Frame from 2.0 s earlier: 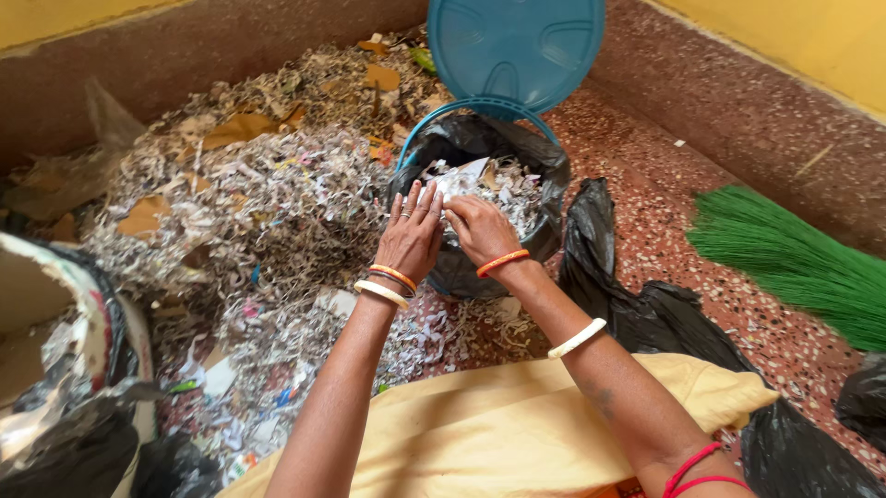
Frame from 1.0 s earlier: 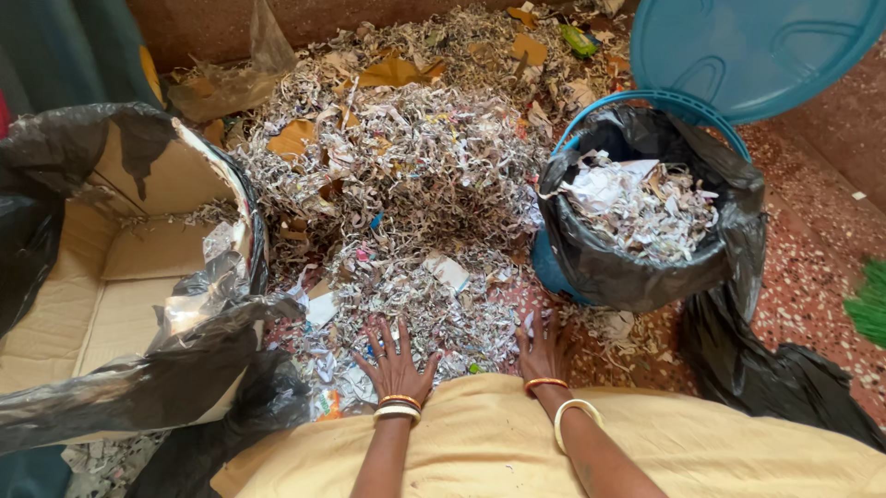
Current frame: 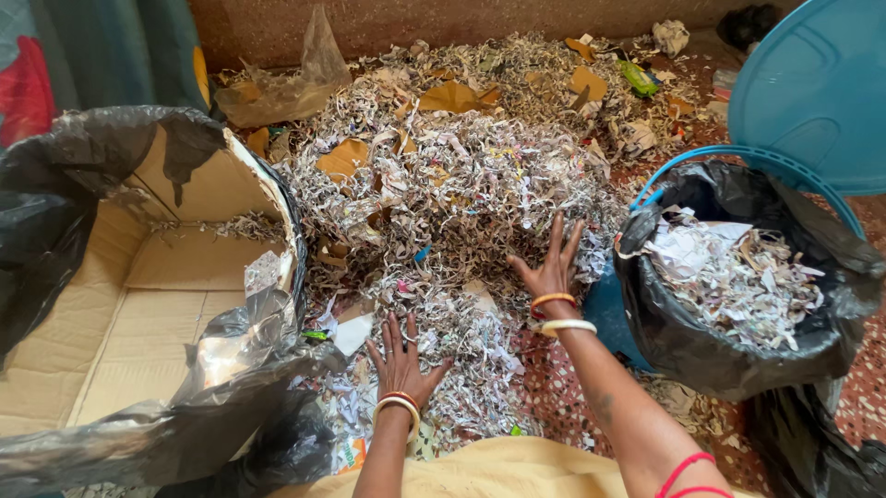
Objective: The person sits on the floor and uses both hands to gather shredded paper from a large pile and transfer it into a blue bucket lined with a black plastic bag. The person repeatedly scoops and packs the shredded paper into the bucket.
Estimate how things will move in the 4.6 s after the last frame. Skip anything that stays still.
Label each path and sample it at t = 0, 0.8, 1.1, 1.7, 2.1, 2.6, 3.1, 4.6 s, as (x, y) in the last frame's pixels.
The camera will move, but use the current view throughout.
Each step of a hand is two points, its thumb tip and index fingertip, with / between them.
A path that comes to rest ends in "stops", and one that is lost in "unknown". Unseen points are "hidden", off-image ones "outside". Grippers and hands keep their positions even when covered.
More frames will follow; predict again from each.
bunch of shredded paper: (491, 183) (466, 259) (468, 293) (465, 320) (468, 317) (457, 330) (442, 339) (472, 324)
long brown paper strip: (453, 98) (469, 120) (466, 153) stops
flat brown cardboard scrap: (342, 159) (342, 159) (342, 159) (342, 159) (342, 159) (364, 233) (388, 309) (382, 291)
left hand: (453, 359)/(407, 311) (445, 352)/(392, 308) (438, 363)/(394, 313) (434, 387)/(423, 354) (435, 375)/(408, 329) (437, 373)/(429, 341) (428, 379)/(404, 356) (405, 347)/(400, 305)
right hand: (504, 258)/(566, 208) (490, 303)/(490, 286) (517, 267)/(513, 249) (508, 274)/(508, 249) (425, 197)/(440, 163) (371, 244)/(388, 218) (360, 283)/(356, 254) (530, 330)/(523, 301)

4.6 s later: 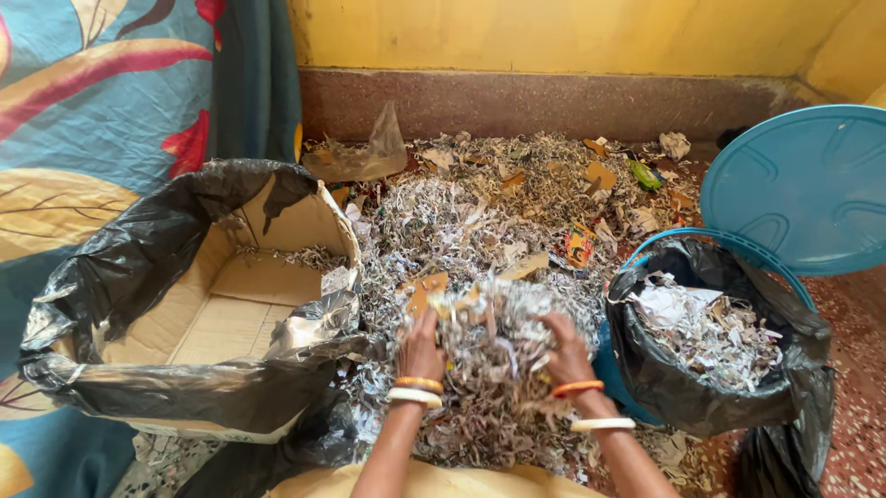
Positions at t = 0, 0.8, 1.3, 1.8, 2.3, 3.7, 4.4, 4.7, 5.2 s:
bunch of shredded paper: (491, 332) (498, 359) (501, 357) (490, 350) (494, 327) (501, 287) (493, 326) (499, 314) (494, 327)
long brown paper strip: (523, 267) (523, 267) (523, 267) (523, 279) (520, 272) (508, 251) (511, 270) (499, 279) (497, 285)
left hand: (435, 349)/(435, 313) (464, 354)/(448, 313) (458, 384)/(458, 342) (463, 389)/(445, 338) (448, 329)/(458, 284) (486, 282)/(492, 245) (473, 335)/(483, 298) (473, 316)/(489, 277) (498, 353)/(482, 300)
right hand: (538, 346)/(534, 320) (523, 349)/(523, 304) (536, 360)/(528, 339) (515, 388)/(515, 337) (521, 327)/(521, 296) (524, 298)/(512, 248) (503, 357)/(500, 306) (500, 326)/(507, 290) (500, 322)/(503, 288)

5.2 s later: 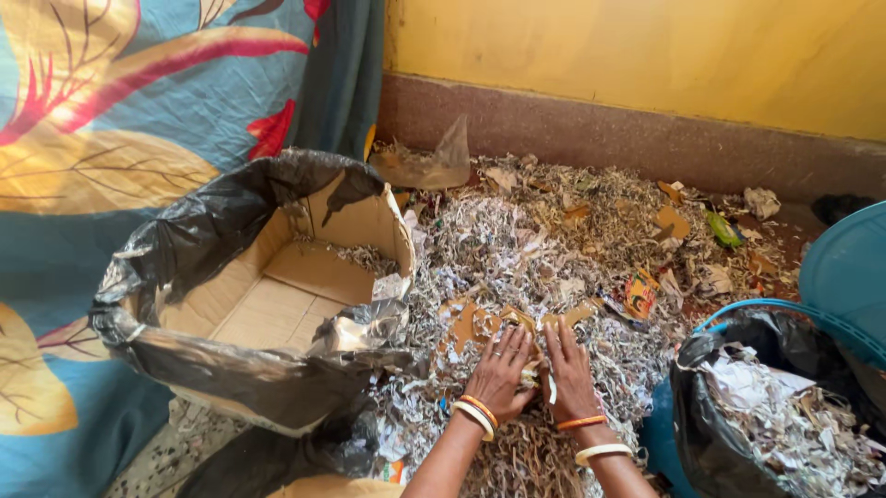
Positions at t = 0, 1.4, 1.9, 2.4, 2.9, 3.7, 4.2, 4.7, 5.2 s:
bunch of shredded paper: (534, 362) (528, 271) (565, 267) (527, 301) (505, 360) (511, 364) (516, 333) (536, 316) (541, 328)
long brown paper strip: (547, 321) (515, 213) (565, 209) (538, 238) (521, 320) (516, 319) (511, 304) (526, 290) (534, 309)
left hand: (534, 391)/(526, 332) (489, 273)/(517, 232) (554, 268)/(565, 236) (496, 302)/(516, 265) (477, 376)/(490, 329) (478, 371)/(496, 354) (482, 322)/(503, 293) (485, 303)/(511, 267) (492, 314)/(521, 282)
right hand: (541, 359)/(550, 324) (560, 282)/(536, 239) (584, 276)/(580, 236) (555, 319)/(539, 273) (532, 377)/(513, 348) (537, 390)/(536, 364) (554, 352)/(537, 304) (577, 329)/(570, 280) (573, 342)/(569, 297)

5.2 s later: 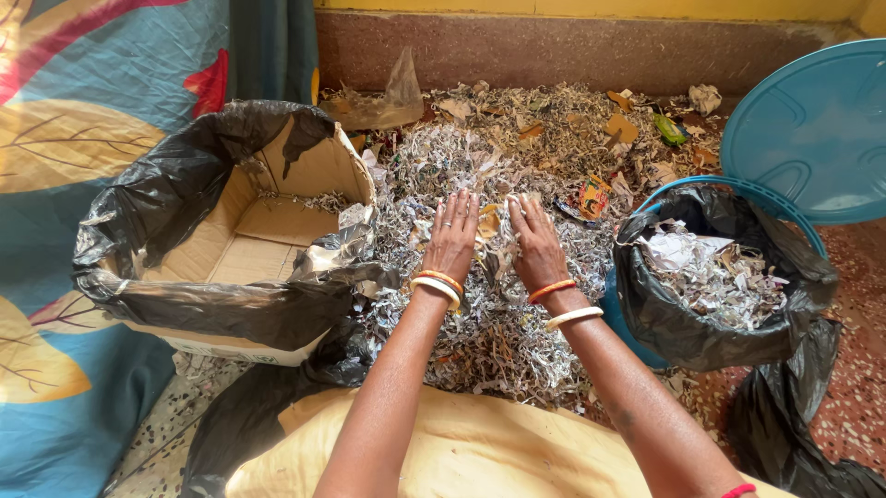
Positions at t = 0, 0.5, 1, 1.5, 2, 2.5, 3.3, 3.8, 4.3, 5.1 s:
bunch of shredded paper: (494, 235) (511, 214) (514, 236) (519, 252) (506, 275) (558, 219) (724, 231) (693, 261) (695, 265) (662, 279)
long brown paper strip: (487, 221) (491, 202) (510, 224) (520, 240) (510, 245) (561, 202) (614, 233) (605, 214) (613, 213) (622, 215)
left hand: (449, 230)/(472, 196) (444, 212)/(471, 170) (468, 227)/(491, 189) (486, 244)/(505, 205) (468, 265)/(491, 232) (524, 199)/(544, 160) (695, 182)/(725, 140) (668, 247)/(686, 211) (677, 272)/(684, 235) (633, 303)/(633, 285)
right hand: (523, 242)/(514, 201) (559, 221)/(558, 170) (548, 247)/(541, 200) (550, 262)/(536, 218) (535, 282)/(519, 246) (575, 235)/(584, 183) (753, 231)/(779, 162) (705, 283)/(730, 227) (699, 303)/(700, 255) (675, 313)/(658, 307)

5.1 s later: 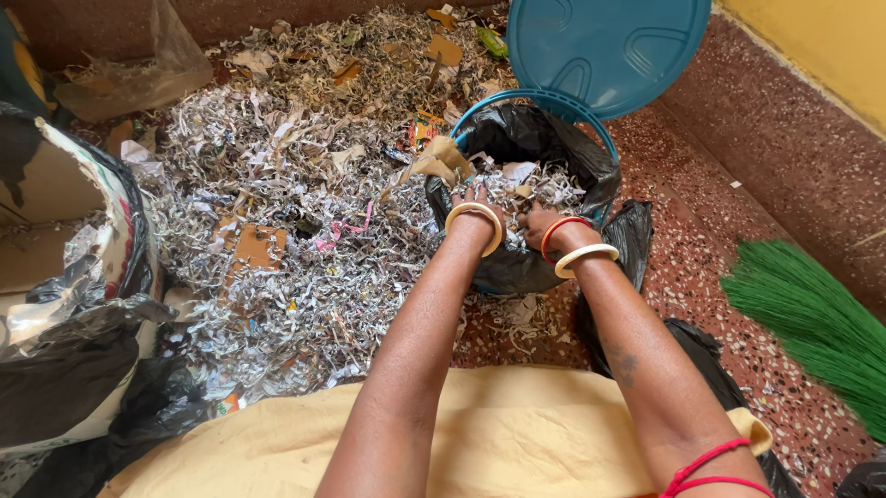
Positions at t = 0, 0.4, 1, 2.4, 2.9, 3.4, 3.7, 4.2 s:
bunch of shredded paper: hidden hidden hidden (322, 304) (322, 304) (360, 303) (360, 302) (333, 304)
left hand: (492, 232)/(491, 212) (493, 245)/(496, 225) (500, 225)/(490, 212) (513, 227)/(502, 196) (446, 213)/(462, 183) (364, 332)/(324, 289) (341, 337)/(338, 298) (340, 334)/(307, 286)
right hand: (534, 230)/(520, 227) (523, 244)/(524, 243) (522, 230)/(509, 195) (527, 234)/(531, 221) (479, 203)/(469, 182) (382, 328)/(393, 276) (402, 324)/(389, 282) (367, 307)/(355, 262)

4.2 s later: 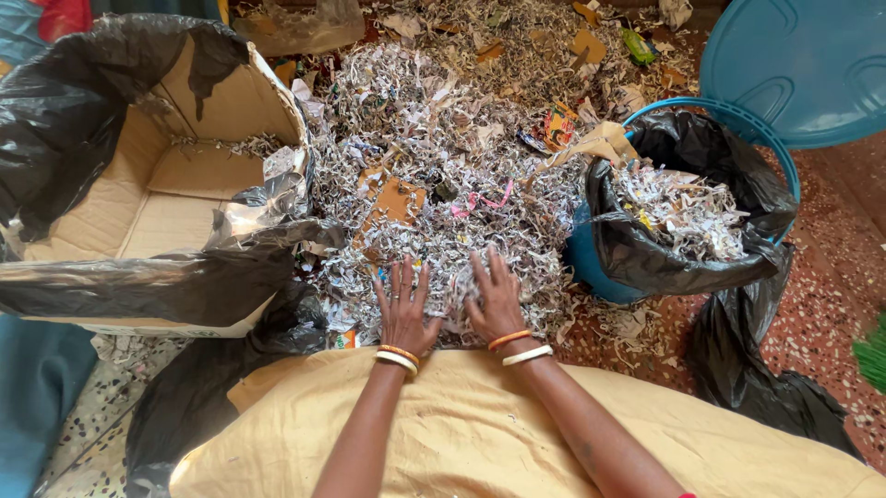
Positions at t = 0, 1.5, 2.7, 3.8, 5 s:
bunch of shredded paper: (450, 288) (449, 277) (451, 281) (471, 198) (480, 184)
left hand: (438, 318)/(423, 264) (425, 303)/(427, 247) (413, 285)/(429, 250) (420, 183)/(446, 140) (450, 169)/(462, 127)
right hand: (470, 298)/(474, 252) (459, 284)/(467, 242) (491, 292)/(470, 256) (513, 200)/(492, 144) (505, 186)/(494, 126)

